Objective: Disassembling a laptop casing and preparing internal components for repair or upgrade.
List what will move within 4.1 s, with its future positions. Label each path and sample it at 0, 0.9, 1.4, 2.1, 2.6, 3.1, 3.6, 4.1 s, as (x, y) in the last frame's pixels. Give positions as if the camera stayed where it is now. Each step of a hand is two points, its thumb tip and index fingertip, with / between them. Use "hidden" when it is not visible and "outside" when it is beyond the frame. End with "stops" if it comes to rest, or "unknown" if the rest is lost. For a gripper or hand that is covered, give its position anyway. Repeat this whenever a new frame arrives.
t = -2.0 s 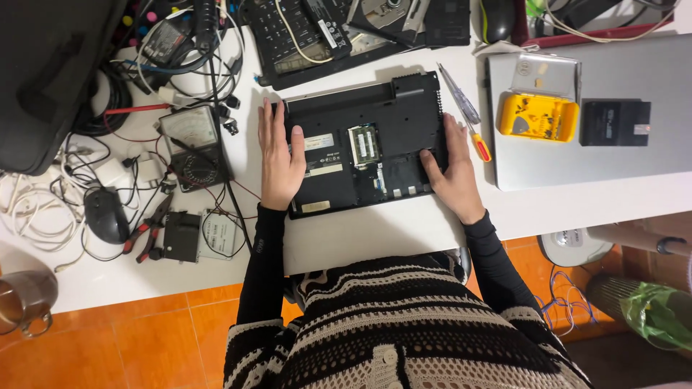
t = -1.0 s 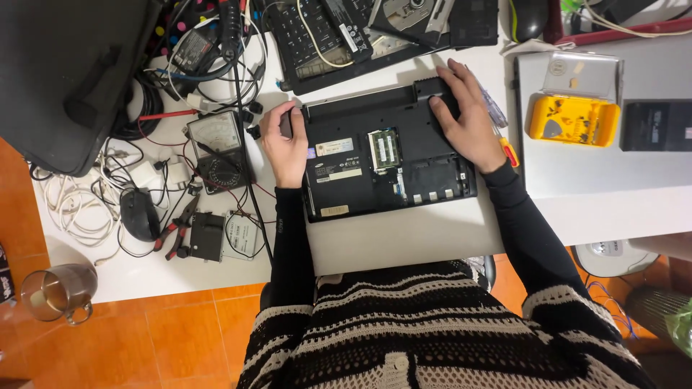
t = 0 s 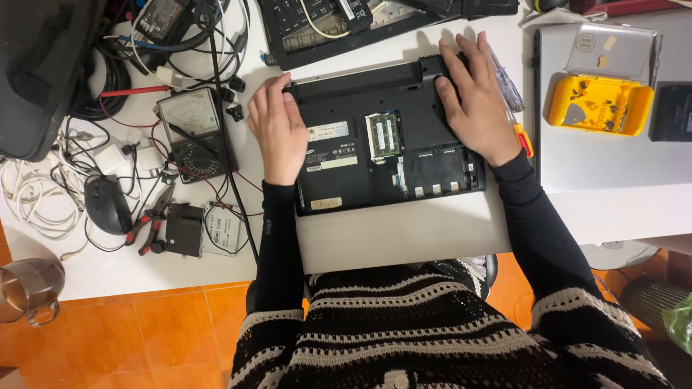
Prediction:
left hand: (292, 96)/(290, 80) (331, 126)/(312, 94) (326, 125)/(309, 94) (326, 153)/(302, 126) (333, 152)/(303, 125) (383, 141)/(353, 109) (387, 145)/(363, 112) (308, 131)/(279, 105)
right hand: (440, 83)/(444, 47) (427, 103)/(434, 63) (431, 97)/(432, 65) (441, 126)/(445, 93) (437, 123)/(444, 91) (443, 129)/(455, 94) (438, 130)/(452, 92) (438, 128)/(448, 93)

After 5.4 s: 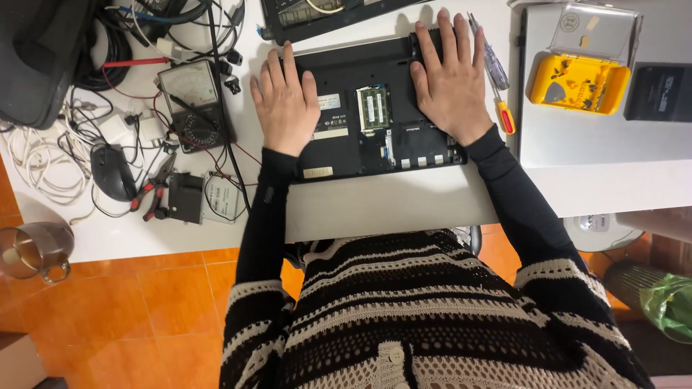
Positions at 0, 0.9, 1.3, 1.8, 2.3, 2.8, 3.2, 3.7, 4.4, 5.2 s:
left hand: (304, 73)/(284, 43) (308, 69)/(306, 54) (306, 68)/(303, 53) (308, 65)/(301, 55) (312, 68)/(304, 59) (305, 63)/(307, 52) (290, 65)/(305, 45) (264, 54)/(295, 36) (306, 63)/(298, 39) (348, 133)/(314, 93)
right hand: (416, 64)/(422, 23) (409, 62)/(414, 26) (402, 65)/(411, 18) (404, 69)/(414, 21) (404, 75)/(404, 34) (414, 67)/(413, 30) (418, 62)/(417, 26) (449, 32)/(438, 15) (434, 52)/(424, 32) (359, 131)/(357, 86)

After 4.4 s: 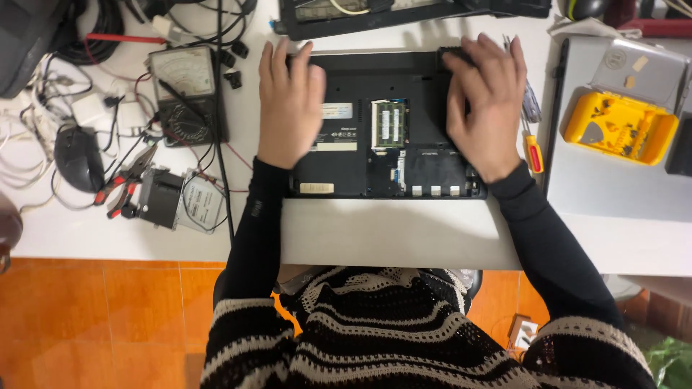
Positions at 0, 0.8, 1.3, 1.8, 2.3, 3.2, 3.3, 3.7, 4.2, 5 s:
white-labelled 2.5-inch SSD: (201, 202) (201, 202) (201, 202) (201, 202) (201, 202) (201, 202) (201, 202) (201, 202) (163, 208) (160, 208)
black drive caddy: (160, 197) (160, 197) (160, 197) (160, 197) (160, 197) (160, 197) (160, 197) (160, 197) (121, 194) (119, 194)
thin black multimeter lead: (203, 183) (203, 183) (203, 183) (173, 156) (149, 134) (90, 85) (72, 105) (125, 90) stops
left hand: (316, 77)/(310, 50) (351, 158)/(321, 110) (155, 217)/(131, 201) (177, 177)/(166, 165) (150, 153)/(148, 150) (92, 120)/(72, 98) (78, 138)/(52, 115) (164, 239)/(119, 212) (186, 237)/(139, 214) (178, 235)/(138, 216)
right hand: (454, 85)/(447, 63) (364, 158)/(368, 109) (358, 154)/(367, 107) (358, 153)/(363, 103) (358, 152)/(361, 102) (353, 150)/(357, 98) (352, 150)/(358, 100) (352, 155)/(362, 109) (359, 154)/(364, 103) (360, 160)/(363, 109)

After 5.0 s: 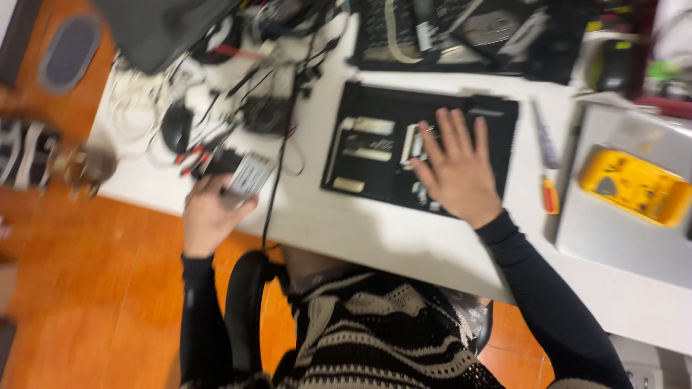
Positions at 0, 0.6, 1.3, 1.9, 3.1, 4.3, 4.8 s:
white-labelled 2.5-inch SSD: (249, 177) (232, 177) (217, 163) (471, 133) (482, 132) (489, 127) (488, 138)
black drive caddy: (222, 165) (205, 167) (190, 146) (441, 91) (417, 67) (440, 87) (432, 117)
left hand: (254, 201)/(232, 180) (241, 193)/(221, 176) (214, 188)/(200, 162) (451, 169)/(436, 122) (419, 119)/(415, 87) (419, 123)/(412, 74) (442, 133)/(453, 110)
right hand: (412, 165)/(421, 127) (409, 164)/(420, 127) (413, 163)/(424, 126) (470, 150)/(448, 120) (470, 135)/(464, 111) (478, 131)/(471, 103) (476, 141)/(489, 99)

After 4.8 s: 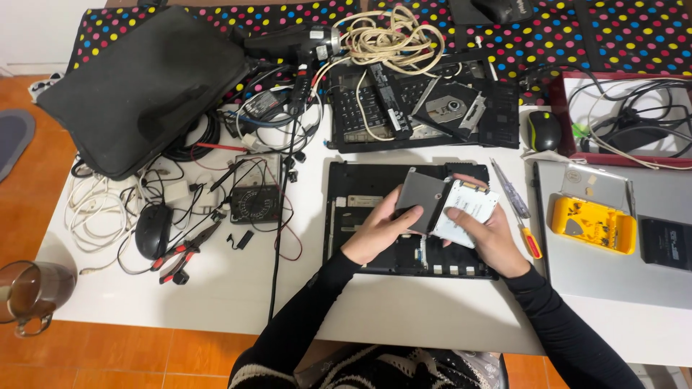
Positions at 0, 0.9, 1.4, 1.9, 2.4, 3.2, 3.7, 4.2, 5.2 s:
white-labelled 2.5-inch SSD: (465, 213) (463, 202) (285, 129) (240, 145) (220, 161) (456, 185) (465, 186) stops
black drive caddy: (421, 201) (421, 192) (255, 164) (226, 182) (211, 188) (414, 180) (425, 182) (424, 185) (424, 188)
small black SATA connector cable: (243, 239) (243, 239) (243, 239) (280, 217) (317, 195) (511, 169) (502, 175) (497, 180) (491, 185)
left hand: (422, 209)/(425, 188) (434, 222)/(435, 201) (295, 170)/(278, 152) (249, 181)/(235, 162) (237, 187)/(225, 168) (437, 200)/(431, 180) (448, 202)/(442, 187) (448, 203)/(441, 188) (449, 207)/(445, 197)
right hand: (452, 214)/(454, 178) (456, 199)/(459, 171) (306, 244)/(297, 227) (268, 256)/(251, 226) (323, 203)/(325, 196) (507, 183)/(506, 162) (499, 188)/(490, 174) (495, 191)/(490, 180) (489, 199)/(483, 188)

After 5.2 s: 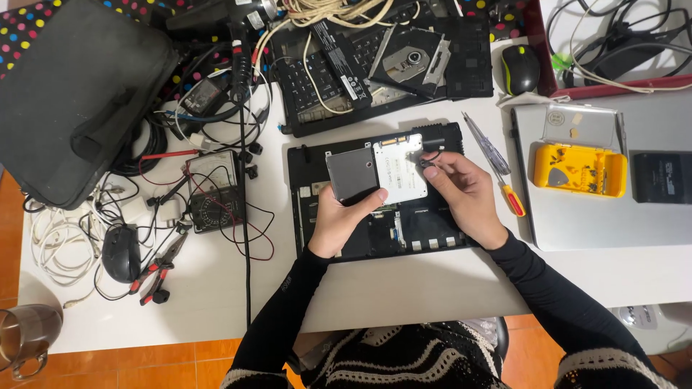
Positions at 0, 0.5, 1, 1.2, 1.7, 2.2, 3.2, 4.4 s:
white-labelled 2.5-inch SSD: (400, 169) (410, 181) (416, 194) (416, 194) (417, 198) stops
black drive caddy: (353, 174) (362, 181) (369, 187) stops
small black SATA connector cable: (426, 163) (447, 141) (429, 148) (423, 152) (420, 159) (421, 158) (437, 153) (443, 154)
left hand: (383, 194)/(380, 180) (387, 201)/(384, 183) (393, 212)/(389, 189) (394, 212)/(389, 190) (393, 215)/(389, 192) stops
right hand: (431, 173)/(425, 160) (452, 154)/(447, 141) (438, 160)/(428, 145) (434, 164)/(425, 148) (433, 167)/(424, 155) (436, 167)/(424, 153) (448, 161)/(435, 147) (459, 149)/(438, 147)

